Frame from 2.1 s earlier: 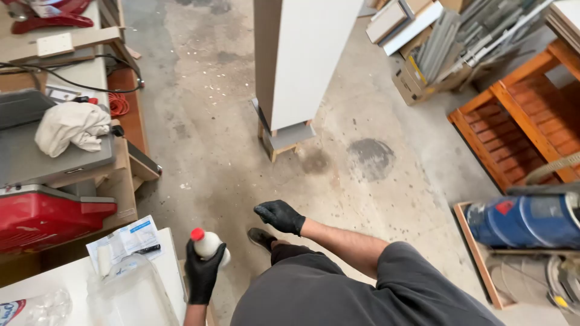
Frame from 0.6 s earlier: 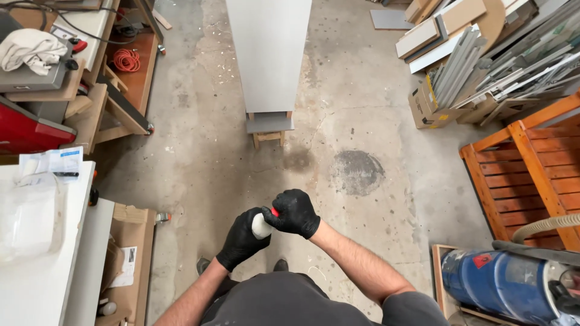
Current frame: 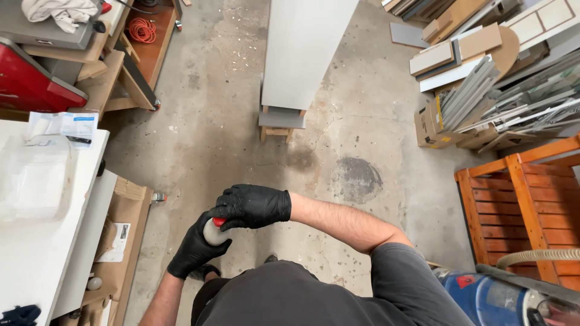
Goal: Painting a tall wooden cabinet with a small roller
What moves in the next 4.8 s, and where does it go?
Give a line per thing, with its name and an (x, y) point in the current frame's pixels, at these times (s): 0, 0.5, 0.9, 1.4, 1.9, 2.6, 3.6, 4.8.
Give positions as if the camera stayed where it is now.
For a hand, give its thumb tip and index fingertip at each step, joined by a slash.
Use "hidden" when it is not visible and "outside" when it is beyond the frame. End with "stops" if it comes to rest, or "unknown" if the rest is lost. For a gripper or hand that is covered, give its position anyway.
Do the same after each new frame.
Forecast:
small plastic bottle of white liquid: (216, 233) (106, 239) (40, 238) (34, 206) (44, 200) (48, 200) (51, 199) (30, 189)
red bottle cap: (218, 220) (86, 221) outside outside (19, 110) (17, 111) (9, 114) (3, 113)
left hand: (233, 240)/(222, 210) (112, 247)/(95, 222) (36, 245)/(19, 229) (37, 208)/(19, 203) (51, 197)/(28, 201) (55, 199)/(32, 205) (55, 199)/(31, 206) (34, 188)/(11, 192)
right hand: (219, 229)/(216, 217) (54, 240)/(44, 235) outside outside (33, 120)/(19, 113) (30, 121)/(17, 114) (23, 123)/(11, 115) (15, 122)/(5, 115)

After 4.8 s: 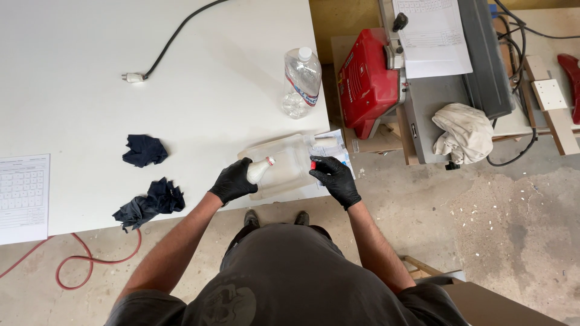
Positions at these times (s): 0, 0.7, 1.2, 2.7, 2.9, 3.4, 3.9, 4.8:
small plastic bottle of white liquid: (258, 170) (265, 171) (265, 173) (242, 121) stops
red bottle cap: (314, 166) (281, 162) (277, 166) (239, 109) stops
small paint roller: (324, 148) (324, 148) (324, 148) (328, 150) (337, 146) (278, 164) (272, 169) (270, 166)
left hand: (257, 189)/(251, 165) (266, 188)/(264, 164) (264, 194)/(267, 165) (250, 134)/(230, 117) (245, 159)/(229, 154) (240, 176)/(234, 162) stops
right hand: (309, 172)/(314, 160) (281, 169)/(279, 156) (275, 171)/(273, 163) (322, 177)/(329, 177) (331, 174)/(340, 169) (283, 183)/(279, 165) (269, 186)/(269, 173) (267, 183)/(266, 171)

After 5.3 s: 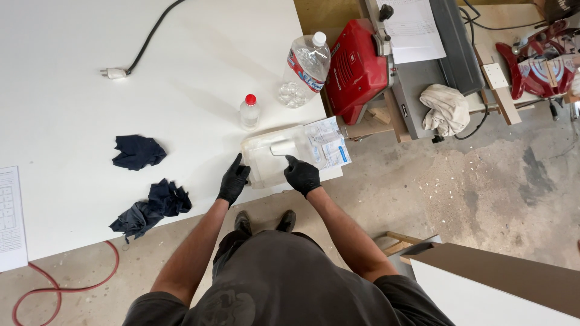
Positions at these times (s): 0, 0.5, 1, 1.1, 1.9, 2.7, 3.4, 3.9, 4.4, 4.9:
small paint roller: (284, 153) (286, 155) (273, 153) (272, 157) (460, 266) outside outside outside outside outside
left hand: (249, 167)/(240, 155) (248, 167)/(239, 156) (248, 168)/(238, 156) (248, 167)/(239, 156) (322, 194)/(328, 185) (475, 300)/(483, 299) outside outside stops
right hand: (288, 167)/(285, 156) (290, 169)/(288, 159) (278, 168)/(275, 157) (278, 170)/(275, 159) (443, 289)/(452, 279) outside outside outside outside outside

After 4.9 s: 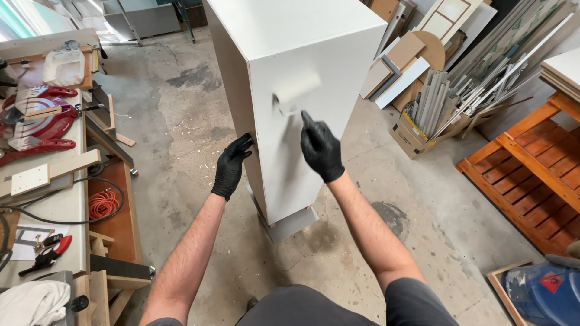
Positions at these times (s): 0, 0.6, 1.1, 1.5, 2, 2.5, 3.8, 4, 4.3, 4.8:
small paint roller: (296, 101) (315, 90) (339, 63) (334, 105) (332, 132) (347, 121) (370, 54) (368, 44) (361, 43) (300, 69)
right hand: (305, 133)/(303, 117) (319, 123)/(319, 109) (340, 99)/(342, 83) (333, 129)/(335, 117) (333, 150)/(335, 138) (347, 140)/(350, 129) (385, 79)/(384, 70) (397, 59)/(384, 51) (400, 46)/(380, 44) (346, 68)/(329, 69)

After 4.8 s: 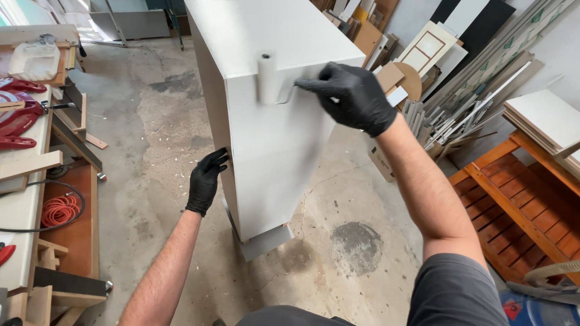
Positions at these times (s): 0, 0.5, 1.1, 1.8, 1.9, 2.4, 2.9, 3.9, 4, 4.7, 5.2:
small paint roller: (275, 83) (249, 83) (345, 118) (327, 135) (315, 161) (314, 147) (301, 144) (276, 157) (276, 153) (253, 190) (250, 176)
right hand: (321, 87)/(304, 86) (301, 89)/(282, 87) (342, 143)/(345, 131) (326, 159)/(330, 149) (314, 178)/(317, 169) (311, 170)/(314, 159) (300, 170)/(304, 158) (277, 184)/(279, 170) (276, 181)/(279, 167) (253, 209)/(254, 199) (249, 200)/(252, 188)

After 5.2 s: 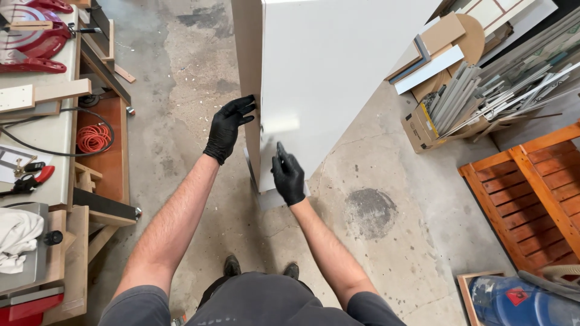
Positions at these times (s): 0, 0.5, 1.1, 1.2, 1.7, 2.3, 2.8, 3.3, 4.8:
small paint roller: (279, 132) (278, 121) (284, 42) (284, 89) (320, 59) (321, 117) (332, 122) (394, 34) (341, 145)
right hand: (275, 157)/(280, 144) (274, 148)/(277, 135) (285, 93)/(288, 74) (284, 124)/(287, 109) (312, 100)/(320, 83) (312, 141)/(319, 129) (327, 141)/(334, 130) (385, 78)/(395, 58) (341, 163)/(345, 153)

